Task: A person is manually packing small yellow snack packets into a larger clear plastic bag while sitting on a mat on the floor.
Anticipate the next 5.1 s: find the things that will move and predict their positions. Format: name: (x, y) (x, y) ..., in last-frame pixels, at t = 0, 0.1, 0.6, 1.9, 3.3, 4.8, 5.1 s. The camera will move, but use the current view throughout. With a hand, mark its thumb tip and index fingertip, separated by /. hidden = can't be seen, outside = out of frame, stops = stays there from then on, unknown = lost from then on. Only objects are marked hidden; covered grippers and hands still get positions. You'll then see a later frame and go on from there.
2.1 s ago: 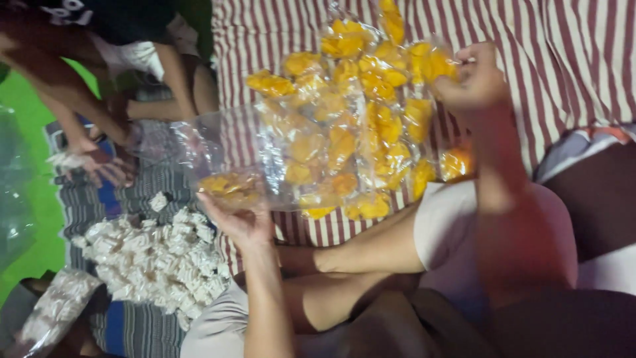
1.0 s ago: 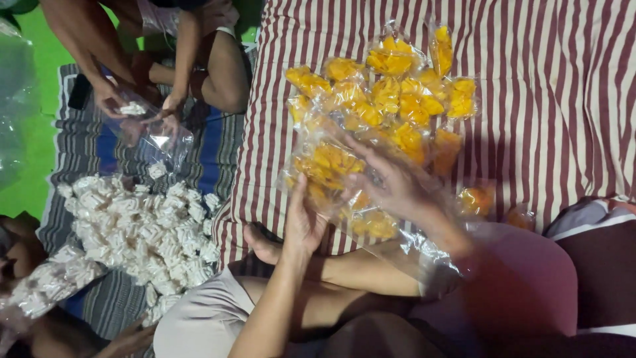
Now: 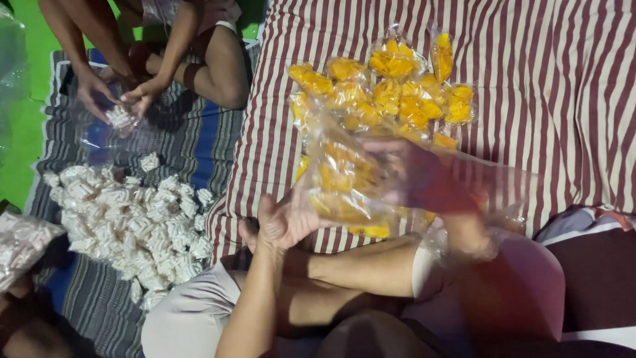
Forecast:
large clear plastic bag: (393, 184) (399, 187) (395, 203) (311, 106) (352, 131) (395, 183) (400, 187)
yellow snack packet: (338, 207) (339, 221) (342, 222) (289, 179) (308, 187) (356, 219) (355, 222)
yellow snack packet: (343, 174) (345, 187) (341, 203) (271, 166) (298, 173) (353, 207) (353, 210)
yellow snack packet: (409, 134) (409, 134) (409, 134) (414, 129) (489, 81) (337, 177) (342, 181)
left hand: (266, 190)/(323, 159) (265, 187)/(323, 170) (316, 194)/(325, 184) (236, 160)/(250, 154) (271, 168)/(284, 147) (337, 200)/(333, 174) (334, 202)/(333, 172)
right hand: (376, 202)/(361, 146) (382, 208)/(358, 162) (395, 210)/(349, 195) (409, 146)/(433, 106) (488, 104)/(514, 67) (372, 175)/(353, 156) (372, 168)/(355, 160)

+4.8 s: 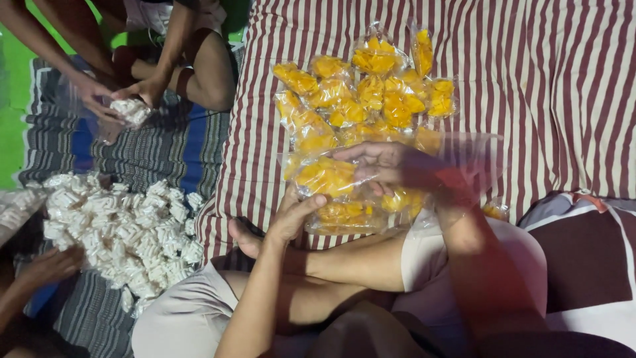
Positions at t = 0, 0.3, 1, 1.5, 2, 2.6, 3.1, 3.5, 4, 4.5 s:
large clear plastic bag: (383, 181) (387, 185) (382, 183) (320, 121) (308, 122) (352, 152) (376, 178) (373, 182) (377, 187) (375, 177)
yellow snack packet: (346, 219) (345, 222) (342, 219) (301, 188) (294, 187) (319, 201) (342, 215) (342, 216) stops
yellow snack packet: (343, 207) (343, 210) (337, 208) (284, 173) (277, 172) (314, 190) (336, 201) (336, 204) (339, 207) (336, 202)
yellow snack packet: (326, 177) (331, 181) (320, 177) (259, 156) (252, 156) (293, 165) (318, 184) (327, 185) (329, 184) (325, 174)
yellow snack packet: (401, 201) (401, 201) (401, 201) (403, 194) (390, 188) (419, 134) (326, 172) (313, 162) (309, 163) (313, 152)
left hand: (326, 200)/(322, 175) (324, 203)/(322, 173) (313, 189)/(309, 172) (244, 170)/(256, 154) (238, 170)/(249, 154) (287, 178)/(294, 165) (315, 192)/(309, 164) (313, 185)/(309, 169) (309, 179)/(310, 168) (292, 169)/(307, 161)
right hand: (359, 174)/(340, 156) (359, 166)/(342, 160) (383, 181)/(346, 163) (418, 167)/(415, 167) (460, 209)/(403, 183) (445, 114)/(430, 110) (450, 140)/(346, 142) (352, 162)/(343, 145) (429, 170)/(367, 156) (473, 127)/(359, 139)

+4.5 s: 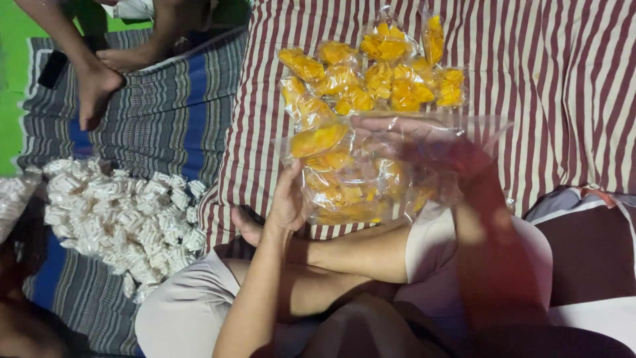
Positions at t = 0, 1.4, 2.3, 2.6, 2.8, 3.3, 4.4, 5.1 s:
large clear plastic bag: (383, 167) (378, 167) (378, 174) (386, 171) (379, 173) (365, 172) (360, 160) (349, 122)
yellow snack packet: (320, 139) (310, 151) (318, 159) (327, 163) (327, 164) (315, 164) (309, 158) (280, 142)
left hand: (296, 156)/(311, 148) (315, 161)/(304, 145) (317, 161)/(309, 136) (319, 157)/(315, 144) (315, 154)/(314, 149) (293, 150)/(297, 146) (277, 142)/(286, 144) (235, 145)/(258, 133)
right hand: (495, 116)/(369, 127) (346, 162)/(336, 141) (366, 149)/(339, 158) (366, 165)/(340, 163) (387, 190)/(341, 145) (439, 193)/(384, 166) (415, 167)/(394, 150) (439, 157)/(444, 118)

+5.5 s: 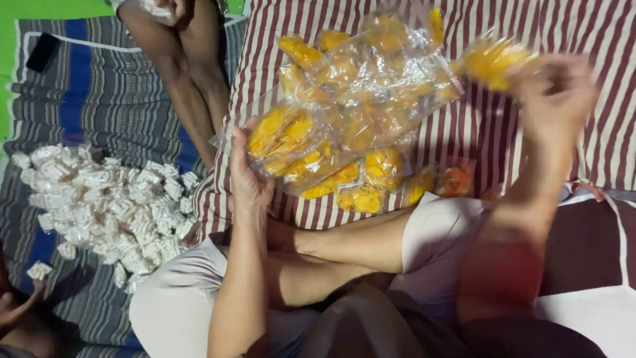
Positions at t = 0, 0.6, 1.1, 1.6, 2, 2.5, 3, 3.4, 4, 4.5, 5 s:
large clear plastic bag: (348, 109) (367, 143) (376, 140) (374, 145) (377, 152) (362, 146) (361, 155) (359, 153) (359, 165) (361, 162) (356, 164)
yellow snack packet: (278, 132) (308, 145) (317, 146) hidden hidden hidden hidden hidden hidden hidden hidden
yellow snack packet: (494, 63) (384, 130) (383, 123) (336, 143) (326, 151) (319, 137) (313, 146) (312, 143) (316, 150) (312, 147) (306, 152)
left hand: (234, 133)/(258, 121) (278, 139)/(289, 130) (297, 147)/(301, 133) (307, 163)/(297, 118) (324, 172)/(301, 120) (317, 155)/(257, 111) (316, 155)/(245, 113) (318, 155)/(265, 112) (322, 172)/(310, 142) (316, 157)/(302, 132) (316, 158)/(302, 135)
right hand: (519, 75)/(542, 69) (415, 119)/(403, 105) (415, 113)/(399, 103) (383, 128)/(365, 115) (378, 134)/(363, 122) (382, 163)/(368, 114) (357, 136)/(345, 126) (350, 133)/(344, 121) (348, 158)/(330, 135) (338, 146)/(329, 133) (344, 152)/(330, 146)

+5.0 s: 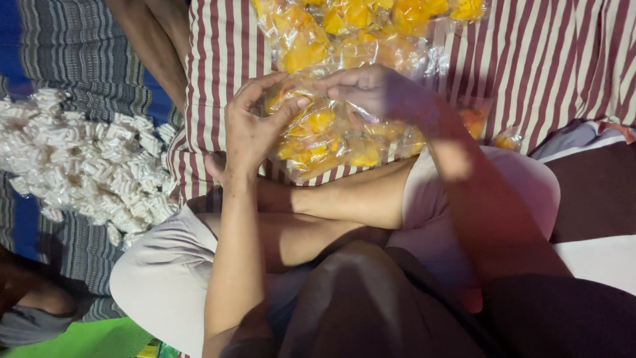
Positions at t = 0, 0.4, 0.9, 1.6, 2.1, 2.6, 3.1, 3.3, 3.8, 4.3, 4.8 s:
large clear plastic bag: (353, 111) (353, 121) (352, 108) (356, 57) (351, 83) (359, 89) (357, 88) (359, 97) (356, 86) (356, 67) (324, 51)
yellow snack packet: (293, 99) (291, 106) (290, 106) (284, 21) (287, 53) (287, 58) (286, 62) (287, 68) (287, 54) (285, 31) hidden
left hand: (305, 107)/(286, 77) (313, 112)/(294, 80) (250, 88)/(233, 107) (252, 77)/(248, 68) (266, 84)/(267, 81) (268, 86)/(283, 74) (272, 91)/(288, 81) (285, 99)/(295, 94) (279, 89)/(287, 80) (227, 81)/(269, 57) (188, 94)/(248, 53)
right hand: (338, 97)/(321, 90) (327, 104)/(310, 92) (340, 80)/(325, 70) (380, 65)/(375, 36) (368, 72)/(348, 80) (362, 107)/(325, 91) (395, 111)/(332, 73) (366, 103)/(326, 85) (363, 74)/(341, 54) (368, 57)/(339, 19) (363, 84)/(323, 70)

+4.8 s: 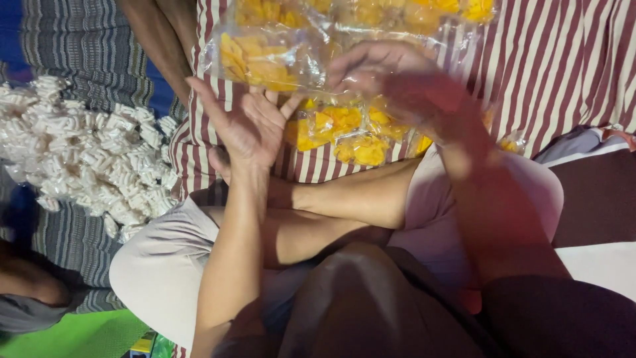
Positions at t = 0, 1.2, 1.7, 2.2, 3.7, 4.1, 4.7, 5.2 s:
large clear plastic bag: (338, 50) (253, 49) (248, 46) (269, 38) (228, 82) (271, 72) (269, 73) (291, 69)
orange-yellow snack packet: hidden hidden (458, 129) (458, 129) (458, 129) (458, 129) (458, 129) (442, 119)
yellow snack packet: (323, 126) (323, 126) (312, 133) (322, 125) hidden hidden hidden hidden
left hand: (193, 88)/(255, 48) (180, 87)/(178, 74) (163, 94)/(163, 82) (176, 95)/(177, 78) (139, 149)/(145, 114) (181, 103)/(187, 83) (173, 93)/(176, 76) (197, 90)/(202, 79)
right hand: (378, 85)/(334, 70) (418, 32)/(404, 18) (313, 150)/(284, 127) (332, 112)/(312, 94) (375, 232)/(403, 195) (350, 221)/(374, 197) (356, 153)/(359, 119) (445, 143)/(407, 102)

